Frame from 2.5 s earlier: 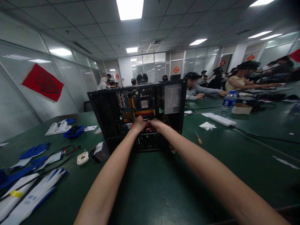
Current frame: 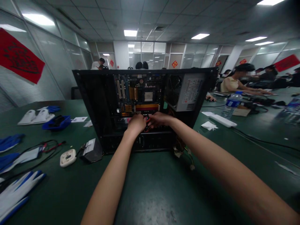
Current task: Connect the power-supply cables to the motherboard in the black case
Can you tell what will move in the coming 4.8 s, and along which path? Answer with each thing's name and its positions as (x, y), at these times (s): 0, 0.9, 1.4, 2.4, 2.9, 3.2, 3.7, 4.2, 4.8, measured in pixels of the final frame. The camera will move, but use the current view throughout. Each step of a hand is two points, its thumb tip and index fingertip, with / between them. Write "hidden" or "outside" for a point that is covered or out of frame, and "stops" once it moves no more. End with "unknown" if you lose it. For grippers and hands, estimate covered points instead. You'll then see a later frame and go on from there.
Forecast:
black motherboard power connector with multicolored wires: (147, 121) (147, 121) (148, 121) (151, 125) (151, 124) (151, 124) (149, 123) (153, 125) (147, 111)
left hand: (146, 118)/(145, 122) (145, 116)/(142, 120) (145, 115)/(141, 119) (148, 121)/(148, 122) (148, 120)/(150, 121) (147, 117)/(152, 114) (146, 124)/(152, 123) (152, 125)/(155, 126) (144, 102)/(144, 103)
right hand: (149, 116)/(148, 122) (152, 118)/(151, 120) (153, 116)/(152, 119) (147, 113)/(147, 119) (147, 111)/(147, 117) (149, 110)/(146, 116) (148, 121)/(144, 123) unknown

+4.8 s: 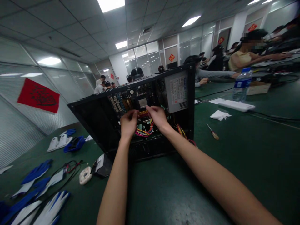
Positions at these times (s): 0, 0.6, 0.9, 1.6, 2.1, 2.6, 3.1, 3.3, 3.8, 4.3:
black motherboard power connector with multicolored wires: (143, 120) (136, 131) (129, 128) (131, 115) (119, 121) (126, 118) (129, 119) (129, 119) (131, 122) (131, 125)
left hand: (137, 112)/(139, 112) (107, 102)/(123, 126) (104, 100)/(112, 124) (102, 100)/(111, 108) (81, 105)/(91, 120) (99, 108)/(99, 124) (101, 109)/(101, 125) (99, 110)/(101, 124) (98, 112)/(104, 121) (93, 113)/(103, 125)
right hand: (147, 107)/(150, 115) (134, 121)/(140, 126) (130, 130)/(135, 131) (124, 116)/(136, 124) (114, 122)/(122, 130) (119, 119)/(128, 126) (122, 123)/(129, 127) (123, 126)/(131, 128) (130, 130)/(131, 130) (132, 137)/(126, 133)

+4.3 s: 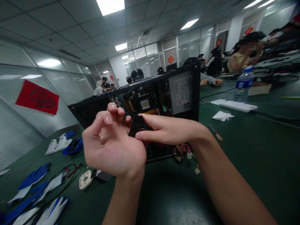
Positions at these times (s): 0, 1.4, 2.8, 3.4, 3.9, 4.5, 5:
black motherboard power connector with multicolored wires: (136, 126) (127, 128) (134, 122) (128, 126) (128, 125) (128, 127) (131, 125)
left hand: (97, 114)/(107, 127) (82, 115)/(118, 128) (101, 103)/(141, 110) (93, 113)/(132, 109) (95, 114)/(131, 113) (91, 111)/(131, 115) (99, 107)/(130, 117)
right hand: (137, 139)/(130, 135) (126, 143)/(131, 140) (128, 111)/(129, 122) (122, 108)/(142, 126) (124, 109)/(140, 124) (123, 110)/(138, 127) (129, 113)/(136, 127)

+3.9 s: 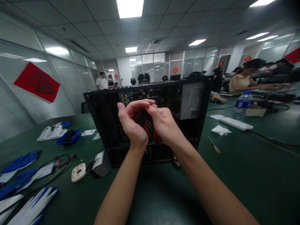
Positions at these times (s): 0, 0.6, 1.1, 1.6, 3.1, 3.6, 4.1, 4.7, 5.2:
black motherboard power connector with multicolored wires: (144, 119) (145, 120) (144, 120) (142, 119) (145, 118) (147, 114) (151, 115) (173, 98) (169, 97)
left hand: (117, 102)/(149, 108) (117, 98)/(150, 110) (118, 98)/(145, 113) (117, 95)/(138, 112) (103, 103)/(143, 109) (121, 95)/(147, 106) (138, 93)/(153, 105) (168, 109)/(166, 110) (168, 105)/(163, 104)
right hand: (143, 103)/(153, 121) (144, 103)/(151, 123) (145, 108)/(146, 123) (144, 107)/(139, 115) (135, 122)/(136, 122) (138, 122)/(146, 127) (144, 124)/(150, 126) (168, 91)/(165, 98) (164, 94)/(162, 99)

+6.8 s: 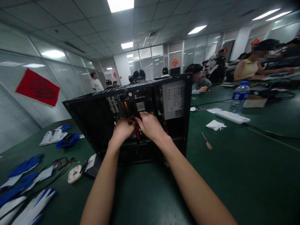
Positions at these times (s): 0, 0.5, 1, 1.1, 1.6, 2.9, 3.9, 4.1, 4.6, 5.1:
black motherboard power connector with multicolored wires: (137, 126) (143, 130) (144, 129) (144, 129) (146, 127) (147, 131) (146, 127) stops
left hand: (135, 123)/(135, 129) (140, 129)/(140, 133) (140, 128)/(140, 130) (140, 128)/(140, 130) (145, 125)/(146, 132) (144, 130)/(141, 132) stops
right hand: (137, 118)/(138, 119) (145, 125)/(147, 127) (146, 124)/(148, 129) (146, 124)/(148, 129) (146, 119)/(145, 124) (150, 127)/(149, 129) stops

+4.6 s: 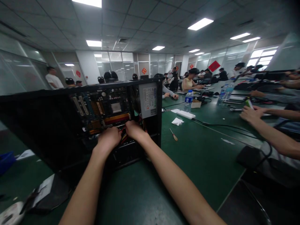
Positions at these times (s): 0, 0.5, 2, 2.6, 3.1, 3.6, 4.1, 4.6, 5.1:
left hand: (121, 132)/(118, 135) (120, 132)/(118, 136) (121, 132)/(116, 135) (115, 130)/(117, 132) stops

